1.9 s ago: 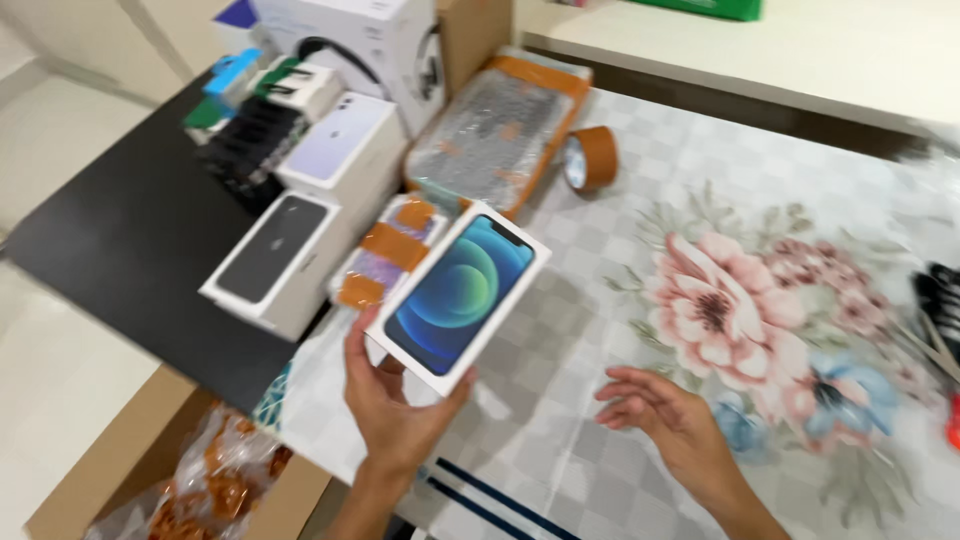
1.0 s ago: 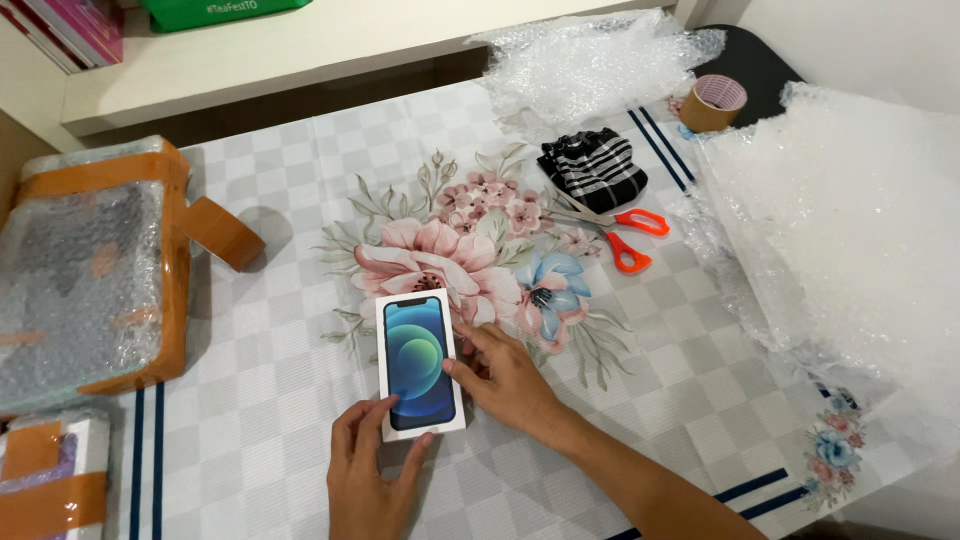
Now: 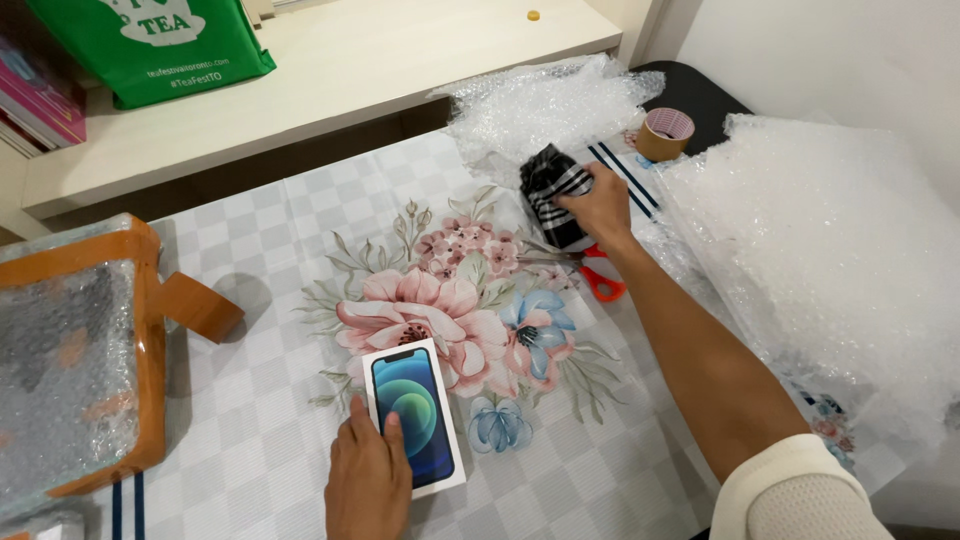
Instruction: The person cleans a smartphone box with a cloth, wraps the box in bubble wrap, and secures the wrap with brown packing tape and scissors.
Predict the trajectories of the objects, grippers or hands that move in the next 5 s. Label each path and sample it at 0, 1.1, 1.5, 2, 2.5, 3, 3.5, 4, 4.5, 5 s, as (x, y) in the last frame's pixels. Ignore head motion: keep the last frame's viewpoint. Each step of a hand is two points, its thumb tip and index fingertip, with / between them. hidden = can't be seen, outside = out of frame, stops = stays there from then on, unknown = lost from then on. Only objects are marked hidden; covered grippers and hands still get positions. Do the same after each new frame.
white iPhone box with blue phone picture: (414, 417) (407, 387) (412, 413) (411, 400) (406, 396) (379, 366) (385, 403) (396, 403) (377, 378) (405, 336)
black and white checked cloth: (558, 198) (417, 448) (393, 361) (405, 306) (446, 299) (382, 435) (409, 316) (447, 315) (465, 310) (486, 236)
left hand: (391, 418)/(356, 399) (454, 467)/(333, 435) (468, 462)/(342, 426) (464, 461)/(393, 405) (465, 447)/(394, 408) (403, 452)/(393, 430) (398, 454)/(376, 403) (389, 457)/(371, 414) (341, 442)/(343, 397) (315, 343)/(391, 288)
right hand: (556, 198)/(572, 179) (426, 502)/(375, 463) (386, 405)/(362, 377) (380, 319)/(406, 305) (433, 283)/(450, 278) (381, 485)/(343, 456) (399, 329)/(381, 305) (442, 291)/(428, 297) (450, 298)/(501, 290) (468, 250)/(464, 237)

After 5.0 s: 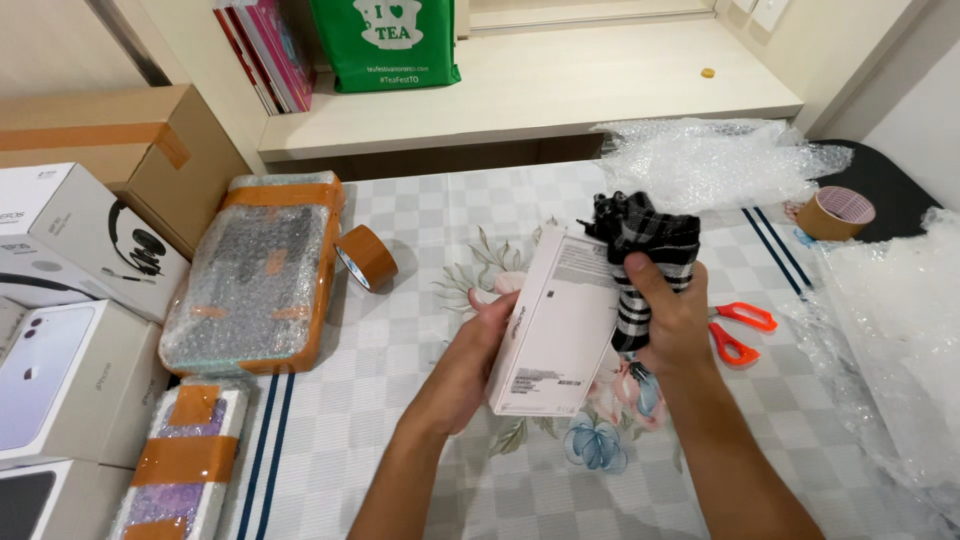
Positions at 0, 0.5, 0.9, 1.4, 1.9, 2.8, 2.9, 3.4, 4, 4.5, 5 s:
white iPhone box with blue phone picture: (555, 322) (514, 291) (462, 288) (496, 280) (525, 299) (560, 278) (559, 276) (536, 298) (481, 279) (473, 306) (498, 302)
black and white checked cloth: (645, 258) (580, 284) (542, 329) (596, 274) (642, 248) (554, 271) (528, 291) (592, 253) (678, 229) (540, 348) (499, 344)
left hand: (491, 303)/(545, 281) (503, 269)/(487, 240) (439, 280)/(434, 246) (481, 297)/(464, 273) (471, 285)/(485, 274) (519, 294)/(516, 249) (489, 296)/(494, 249) (483, 285)/(525, 277) (418, 286)/(422, 248) (417, 269)/(482, 247) (445, 256)/(523, 263)
right hand: (632, 264)/(629, 253) (582, 280)/(564, 249) (539, 326)/(536, 294) (591, 280)/(587, 261) (653, 253)/(626, 241) (537, 312)/(546, 243) (513, 340)/(512, 272) (567, 286)/(594, 226) (696, 212)/(648, 206) (518, 366)/(514, 333) (476, 410)/(479, 298)

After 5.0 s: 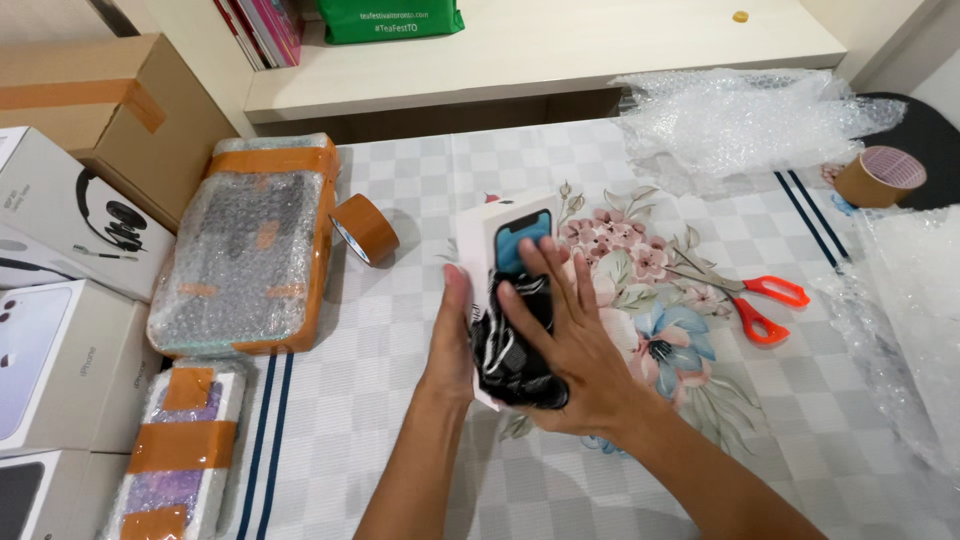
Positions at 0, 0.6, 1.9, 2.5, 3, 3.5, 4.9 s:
white iPhone box with blue phone picture: (513, 285) (559, 348) (581, 331) (516, 329) (577, 335) (584, 340) (496, 317)
black and white checked cloth: (518, 342) (647, 235) (722, 222) (726, 229) stops
left hand: (452, 233)/(540, 240) (517, 310)/(576, 305) (565, 304)/(606, 283) (492, 275)/(593, 303) (517, 279)/(604, 293) (529, 307)/(581, 289) (518, 309)/(478, 260)
right hand: (488, 405)/(492, 283) (662, 236)/(665, 206) (729, 258)/(737, 235) (635, 236)/(613, 211) (601, 266)/(598, 233) (640, 266)/(622, 225) (626, 330)/(613, 278)

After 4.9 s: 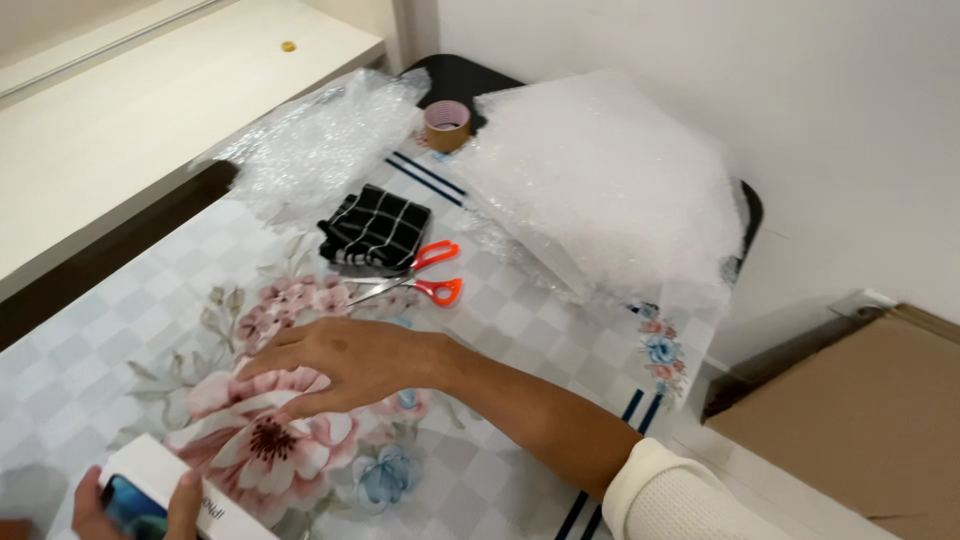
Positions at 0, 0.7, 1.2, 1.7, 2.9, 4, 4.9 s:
white iPhone box with blue phone picture: (173, 503) (195, 527) outside (212, 520) outside outside (359, 382)
small clear bubble wrap sheet: (322, 138) (322, 138) (322, 138) (274, 134) (377, 136) (68, 515) (210, 470)
right hand: (280, 419)/(238, 381) (584, 300)/(618, 197) (491, 314)/(489, 213) (256, 183)/(271, 139) (393, 7)/(378, 7) outside/(223, 502) (401, 436)/(366, 332)

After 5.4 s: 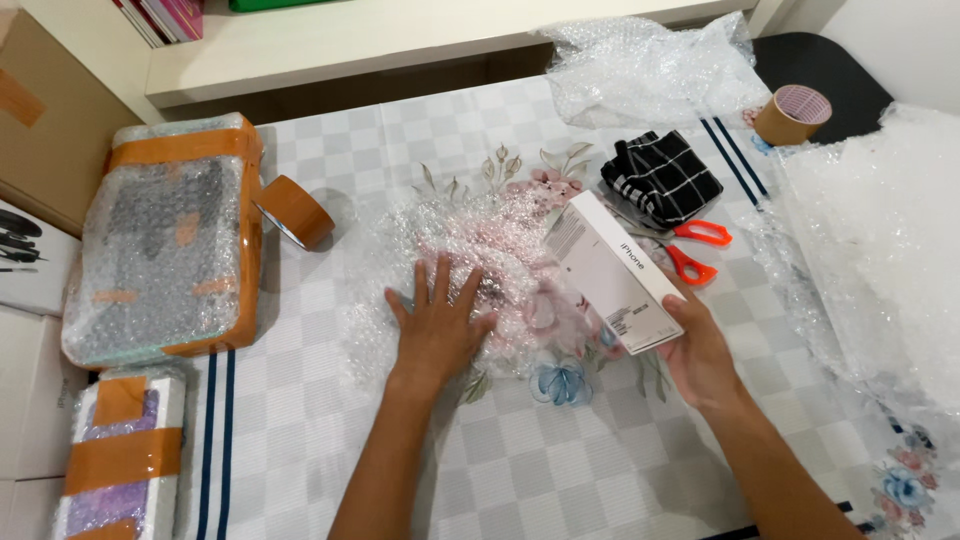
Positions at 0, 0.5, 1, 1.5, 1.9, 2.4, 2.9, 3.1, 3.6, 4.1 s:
white iPhone box with blue phone picture: (618, 273) (559, 319) (549, 338) (558, 338) (566, 338) (569, 341) (570, 340) (568, 339) (568, 338) (577, 292)
small clear bubble wrap sheet: (458, 285) (491, 398) (490, 393) (502, 385) (502, 388) (505, 386) (505, 386) (502, 383) (507, 383) (534, 365)
left hand: (496, 316)/(478, 272) (523, 372)/(496, 326) (502, 371)/(490, 322) (530, 382)/(511, 339) (547, 397)/(518, 337) (549, 401)/(523, 334) (550, 404)/(551, 342) (545, 406)/(546, 343) (551, 409)/(548, 343) (529, 379)/(513, 337)
right hand: (665, 293)/(639, 261) (558, 373)/(549, 317) (532, 410)/(538, 335) (598, 325)/(595, 302) (603, 316)/(597, 303) (592, 331)/(600, 336) (613, 325)/(633, 286) (618, 328)/(619, 296) (588, 346)/(594, 320) (591, 302)/(603, 257)

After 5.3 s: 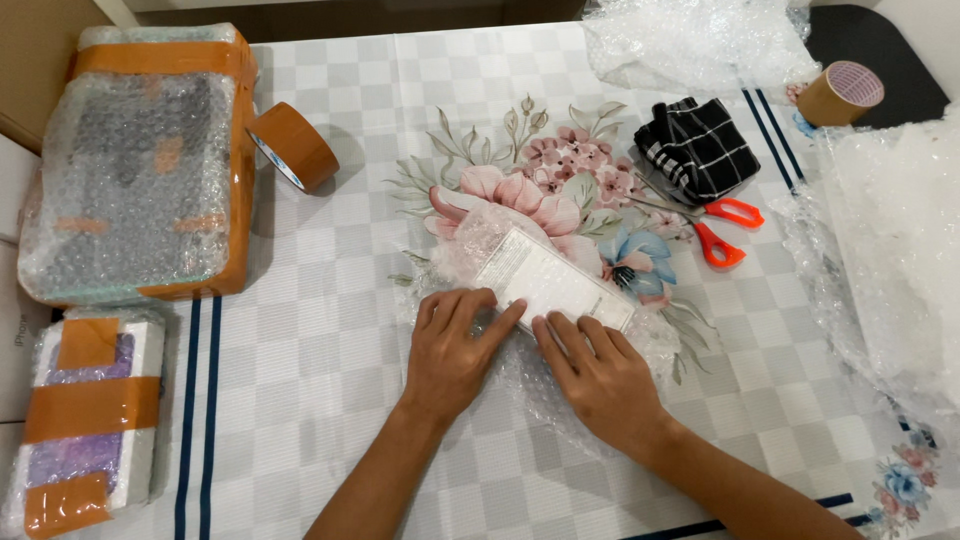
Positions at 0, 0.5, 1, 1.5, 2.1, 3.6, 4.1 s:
white iPhone box with blue phone picture: (554, 291) (554, 293) (549, 297) (550, 299) (538, 301) (510, 340) (522, 367)
small clear bubble wrap sheet: (543, 322) (542, 321) (547, 321) (550, 323) (535, 320) (510, 337) (528, 360)
left hand: (494, 307)/(521, 301) (509, 313)/(517, 314) (514, 320)/(516, 320) (522, 328)/(509, 321) (525, 340)/(510, 344) (454, 325)/(470, 310) (468, 408)/(460, 360)
right hand: (551, 345)/(539, 319) (531, 386)/(549, 350) (549, 346)/(591, 257) (548, 357)/(577, 260) (549, 356)/(554, 252) (551, 392)/(535, 338) (521, 449)/(518, 373)

